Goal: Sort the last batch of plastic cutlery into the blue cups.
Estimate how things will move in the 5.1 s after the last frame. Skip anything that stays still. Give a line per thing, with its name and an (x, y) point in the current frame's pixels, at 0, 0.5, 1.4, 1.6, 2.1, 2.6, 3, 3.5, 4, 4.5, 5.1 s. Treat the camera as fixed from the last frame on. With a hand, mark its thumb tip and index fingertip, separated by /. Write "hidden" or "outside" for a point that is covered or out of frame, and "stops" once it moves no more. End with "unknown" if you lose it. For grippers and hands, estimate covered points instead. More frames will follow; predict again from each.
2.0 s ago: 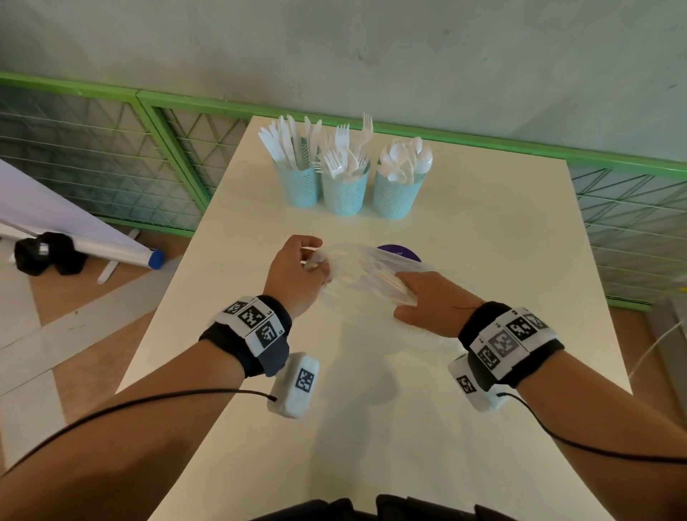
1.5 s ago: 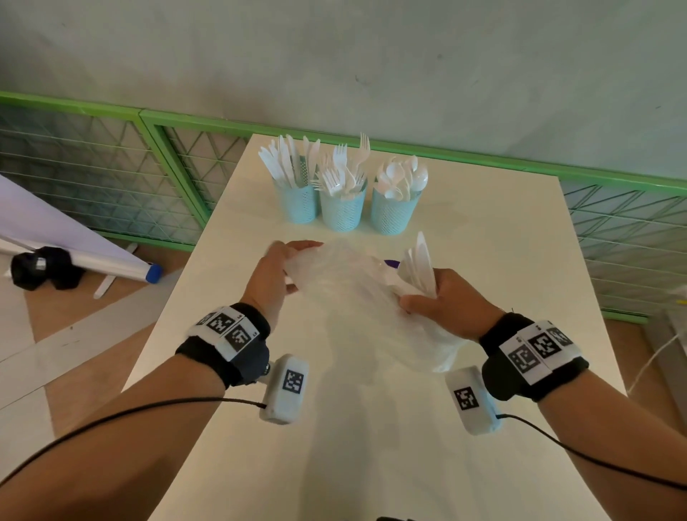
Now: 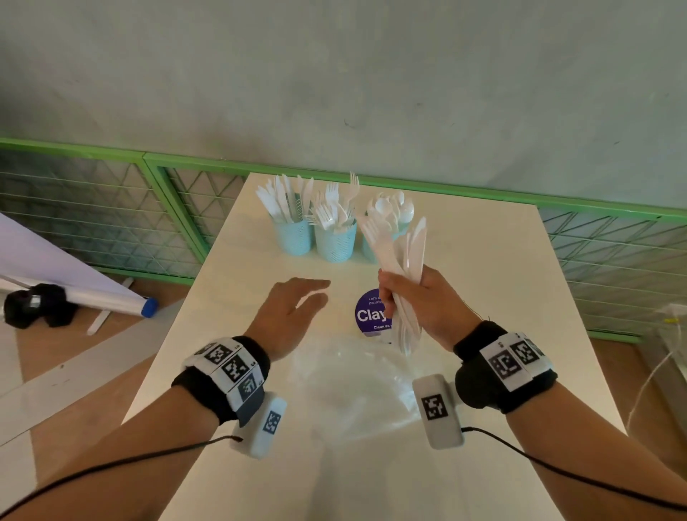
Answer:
bunch of white plastic cutlery: (403, 279) (365, 286) (381, 257) (358, 267) (365, 264) (371, 251) (360, 160) (359, 179) (353, 196) (312, 206) (348, 224)
small bunch of white plastic cutlery: hidden hidden (296, 270) (303, 268) (311, 269) (289, 257) (265, 234) (269, 229) (270, 228) (280, 202) (258, 176)
left hand: (326, 295)/(331, 283) (364, 276)/(373, 290) (308, 251)/(317, 280) (314, 268)/(319, 280) (312, 270)/(343, 267) (293, 250)/(315, 246) (271, 242)/(274, 235) (276, 243)/(273, 237) (276, 234)/(282, 230) (277, 217)/(291, 238) (263, 192)/(278, 188)
right hand: (381, 274)/(383, 291) (339, 297)/(334, 303) (348, 239)/(359, 263) (311, 263)/(323, 277) (321, 263)/(328, 275) (333, 245)/(343, 260) (338, 168)/(349, 179) (341, 187)/(350, 195) (341, 202)/(350, 215) (274, 213)/(294, 224) (316, 221)/(327, 234)

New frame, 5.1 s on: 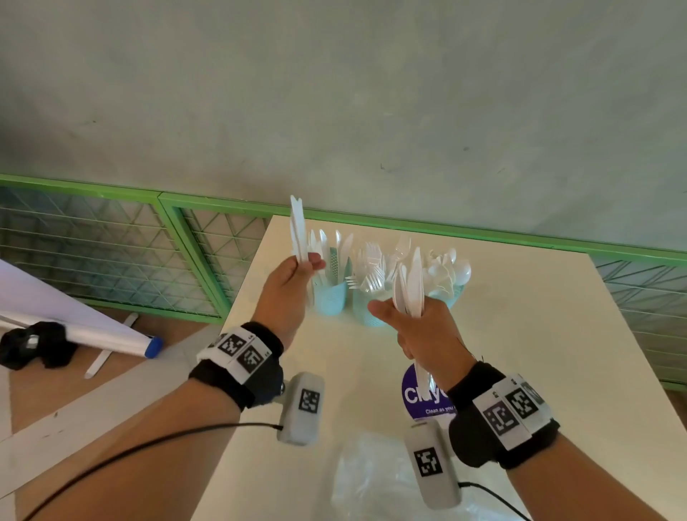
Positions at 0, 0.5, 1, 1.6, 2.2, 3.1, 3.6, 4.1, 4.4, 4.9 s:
bunch of white plastic cutlery: (413, 306) (438, 320) (462, 326) (476, 341) (472, 352) (441, 338) (392, 325) (347, 251) (317, 221) (316, 258)
small bunch of white plastic cutlery: (299, 242) (318, 242) (328, 252) hidden hidden hidden hidden hidden hidden hidden
white plastic spoon: hidden hidden hidden hidden hidden hidden (360, 335) (281, 303) (247, 300) (258, 305)
left hand: (305, 260)/(323, 255) (322, 256)/(318, 261) (343, 262)/(323, 222) (487, 369)/(501, 384) (473, 363)/(498, 363) (433, 341)/(452, 333) (371, 334)/(401, 334) (291, 305)/(310, 313) (258, 303)/(275, 310) (266, 304)/(283, 313)
right hand: (373, 301)/(386, 317) (401, 312)/(412, 328) (424, 306)/(426, 326) (444, 311)/(427, 311) (475, 342)/(461, 362) (443, 339)/(429, 338) (388, 320)/(380, 337) (336, 253)/(332, 252) (304, 232)/(314, 238) (315, 277)/(332, 268)

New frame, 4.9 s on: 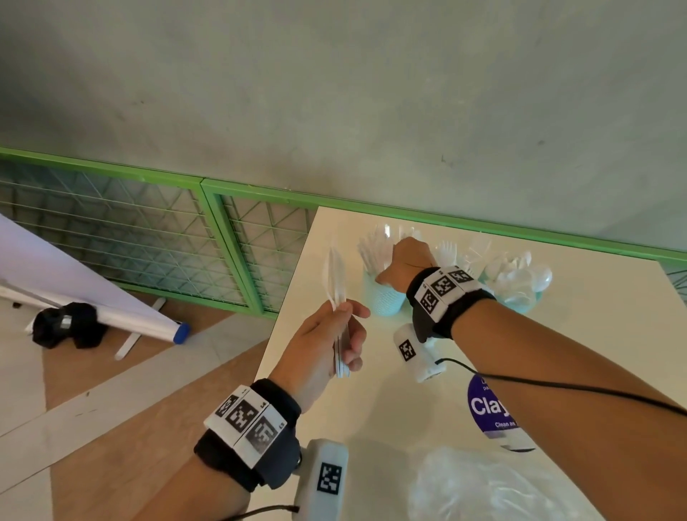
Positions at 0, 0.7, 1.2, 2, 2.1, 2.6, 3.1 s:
white plastic spoon: (338, 306) (449, 310) (436, 307) (357, 290) (359, 289) hidden hidden
white plastic knife: hidden (463, 294) (455, 310) hidden hidden hidden hidden
left hand: (347, 305)/(366, 317) (450, 314)/(453, 333) (438, 323)/(453, 332) (362, 295)/(361, 305) (364, 293)/(363, 302) unknown
right hand: (378, 275)/(395, 267) (456, 313)/(450, 334) (449, 308)/(453, 326) (391, 265)/(393, 264) (396, 263)/(398, 257) unknown

